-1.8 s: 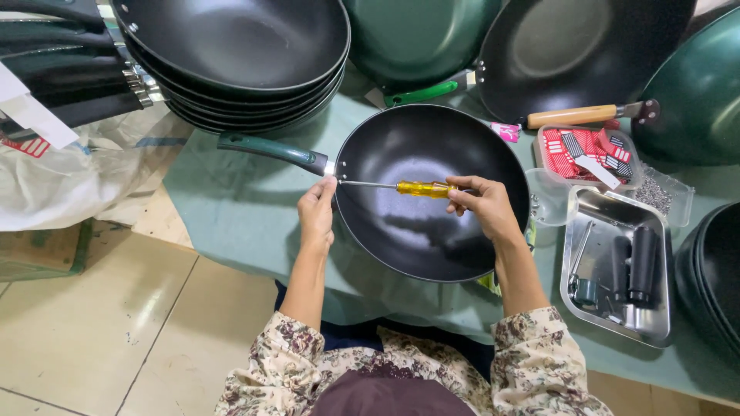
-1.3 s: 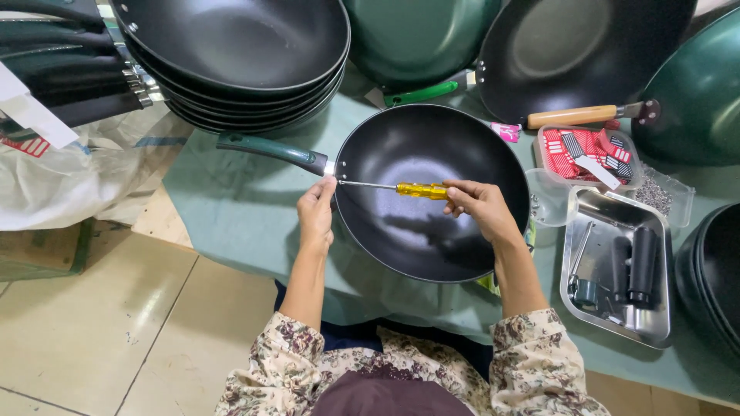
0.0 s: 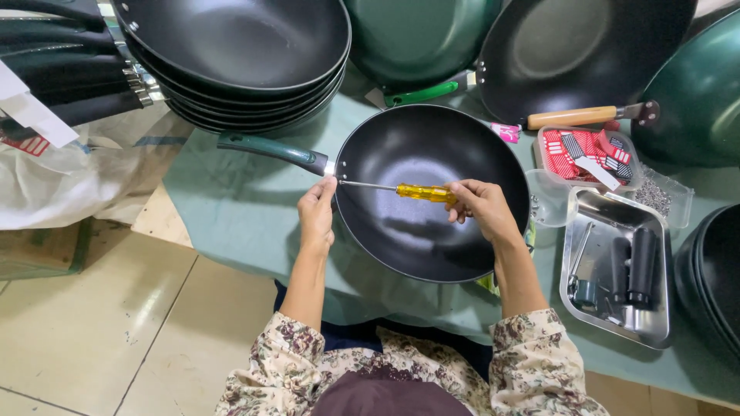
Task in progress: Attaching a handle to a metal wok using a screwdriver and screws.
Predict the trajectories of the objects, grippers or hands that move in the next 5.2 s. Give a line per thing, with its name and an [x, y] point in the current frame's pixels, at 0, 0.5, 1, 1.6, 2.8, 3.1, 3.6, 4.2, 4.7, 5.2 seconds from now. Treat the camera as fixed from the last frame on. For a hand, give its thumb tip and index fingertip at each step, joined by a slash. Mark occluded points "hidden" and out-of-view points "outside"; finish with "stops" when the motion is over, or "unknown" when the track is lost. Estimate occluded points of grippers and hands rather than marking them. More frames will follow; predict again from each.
right hand: [451, 187]/[445, 186] [449, 191]/[447, 181] [448, 191]/[447, 182] [451, 189]/[447, 181] [448, 188]/[445, 189] [445, 194]/[444, 193] [441, 200]/[442, 200] stops

